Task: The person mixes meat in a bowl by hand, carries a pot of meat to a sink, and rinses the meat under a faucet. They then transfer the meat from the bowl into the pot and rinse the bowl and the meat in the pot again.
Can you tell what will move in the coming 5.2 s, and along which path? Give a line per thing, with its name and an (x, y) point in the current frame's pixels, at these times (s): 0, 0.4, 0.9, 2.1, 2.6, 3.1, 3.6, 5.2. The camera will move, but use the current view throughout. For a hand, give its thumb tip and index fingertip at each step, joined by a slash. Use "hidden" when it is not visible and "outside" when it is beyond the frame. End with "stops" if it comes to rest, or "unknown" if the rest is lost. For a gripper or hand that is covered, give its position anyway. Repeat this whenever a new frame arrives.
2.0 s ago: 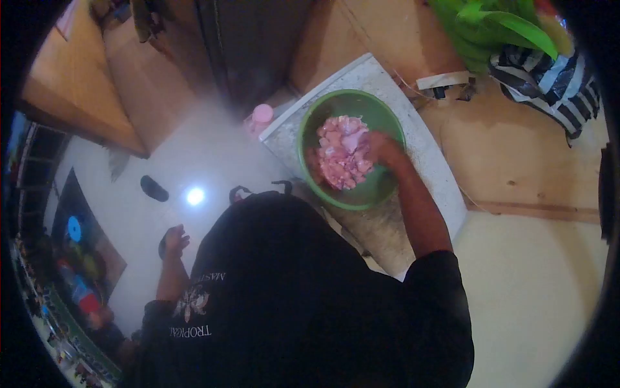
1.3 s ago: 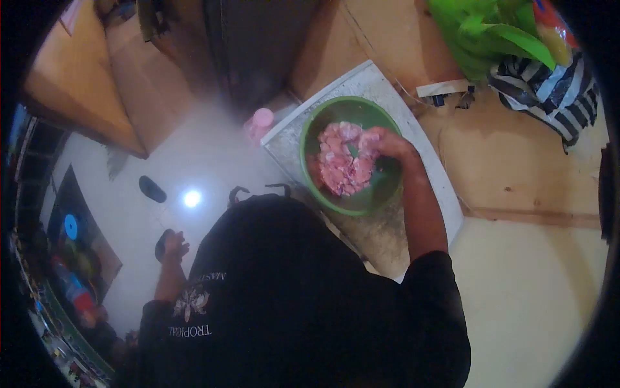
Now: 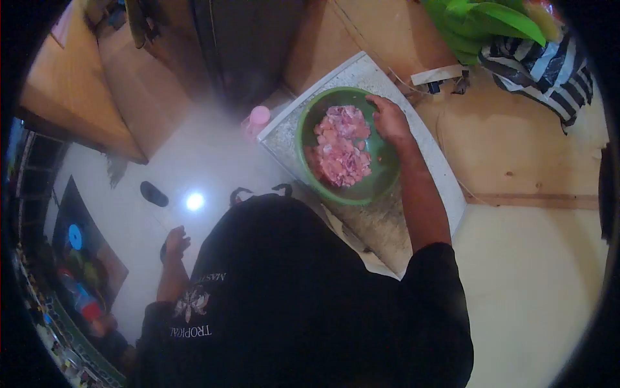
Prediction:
raw pink meat pieces: (342, 145) (342, 148) (340, 149) hidden hidden hidden hidden (328, 140)
left hand: (183, 226)/(183, 229) (182, 230)/(184, 231) (189, 234)/(186, 226) (140, 233)/(144, 231) (153, 272)/(155, 267) (136, 309)/(138, 307) (125, 311)/(128, 308) (75, 243)/(75, 239)
right hand: (377, 113)/(370, 95) (327, 146)/(321, 129) (356, 157)/(350, 142) (156, 91)/(151, 84) (84, 172)/(83, 170) (103, 169)/(105, 166) (68, 218)/(69, 216) (155, 254)/(159, 251)

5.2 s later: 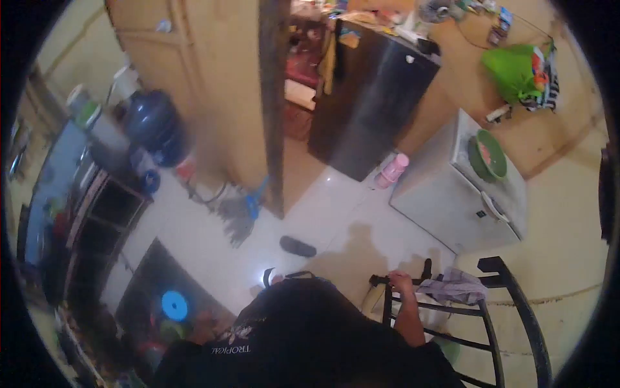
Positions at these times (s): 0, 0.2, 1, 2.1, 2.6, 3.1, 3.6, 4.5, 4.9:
left hand: (216, 312)/(213, 307) (230, 247)/(230, 247) (303, 123)/(304, 126) (303, 193)/(300, 198) (266, 277)/(265, 279) (253, 341)/(254, 343) (209, 339)/(211, 339) (51, 288)/(52, 286) (38, 263)/(40, 263)
right hand: (389, 275)/(390, 273) (395, 256)/(396, 253) (418, 200)/(417, 198) (362, 122)/(363, 124) (331, 160)/(334, 161) (275, 194)/(277, 193) (143, 184)/(144, 186) (45, 197)/(48, 197) (33, 215)/(35, 213)

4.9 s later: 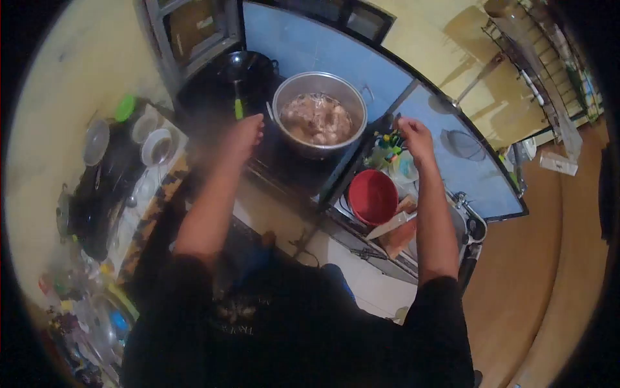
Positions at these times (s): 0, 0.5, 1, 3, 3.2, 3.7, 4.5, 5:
large metal pot with meat: (319, 113) (319, 112) (320, 111) (412, 292) (422, 293) (466, 291) (457, 280) (458, 278)
left hand: (260, 116)/(264, 119) (269, 110)/(271, 114) (268, 106)/(273, 110) (400, 314)/(398, 310) (429, 316)/(423, 317) (475, 293)/(468, 299) (474, 263)/(463, 269) (473, 260)/(467, 266)
right hand: (402, 118)/(401, 119) (370, 92)/(374, 97) (372, 88)/(370, 94) (453, 257)/(448, 265) (452, 256)/(448, 263) (468, 249)/(463, 245) (529, 195)/(526, 186) (515, 191)/(513, 185)

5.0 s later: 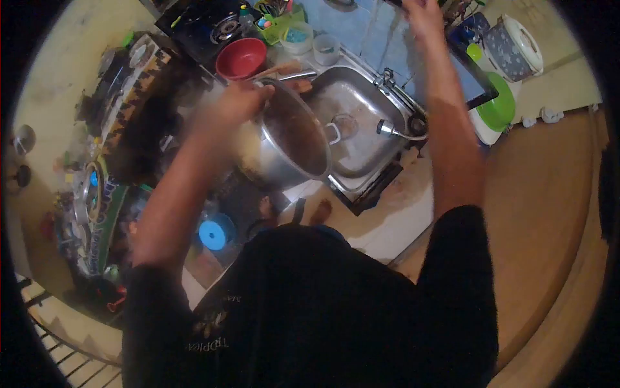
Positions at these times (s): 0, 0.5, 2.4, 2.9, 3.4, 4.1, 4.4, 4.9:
large metal pot with meat: (284, 136) (285, 133) hidden (292, 128) (301, 130) stops
right hand: (397, 4)/outside (346, 45)/(345, 53) unknown

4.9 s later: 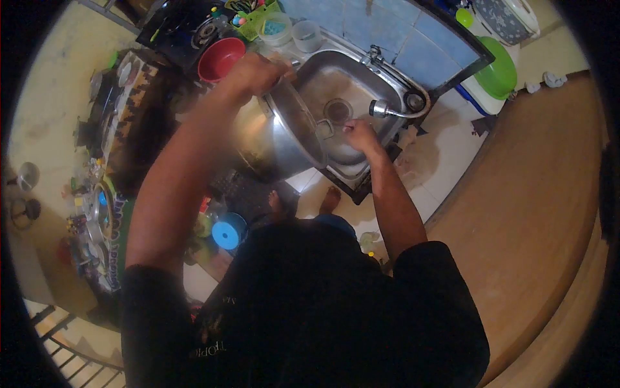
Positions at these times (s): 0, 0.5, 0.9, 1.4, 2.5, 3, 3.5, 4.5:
large metal pot with meat: (279, 132) (278, 131) (278, 132) (278, 131) (275, 134) (277, 129) (308, 109) (353, 98)
left hand: (297, 65)/(276, 79) (296, 61)/(277, 75) (294, 61)/(278, 72) (294, 60)/(271, 72) (275, 73)/(261, 87) (219, 123)/(215, 123) (289, 74)/(280, 79) (317, 80)/(307, 90)
right hand: (346, 127)/(345, 126) (344, 127)/(344, 125) (343, 128)/(343, 127) (343, 129)/(345, 128) (338, 126)/(342, 127) (349, 119)/(349, 123) (368, 119)/(368, 119) (389, 103)/(396, 103)

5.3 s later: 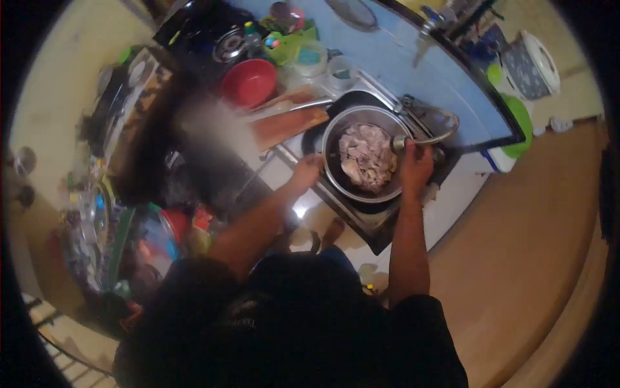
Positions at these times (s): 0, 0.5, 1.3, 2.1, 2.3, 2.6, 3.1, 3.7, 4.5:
flexible chrome faucet spout: (444, 137) (413, 94) (405, 106) (419, 95) (424, 95) (425, 94) (422, 101) stops
left hand: (321, 154)/(323, 162) (243, 208)/(244, 205) (224, 271)/(224, 269) (198, 146)/(204, 143) (333, 101)/(340, 82) (412, 126)/(411, 96) (282, 106)/(285, 97) (193, 208)/(198, 207) (234, 98)/(231, 95)
right hand: (412, 139)/(415, 138) (381, 120)/(397, 108) (335, 160)/(335, 151) (385, 127)/(401, 111) (381, 121)/(397, 106) (375, 123)/(393, 105) (346, 165)/(365, 150) (352, 154)/(360, 152) (354, 157)/(359, 150)

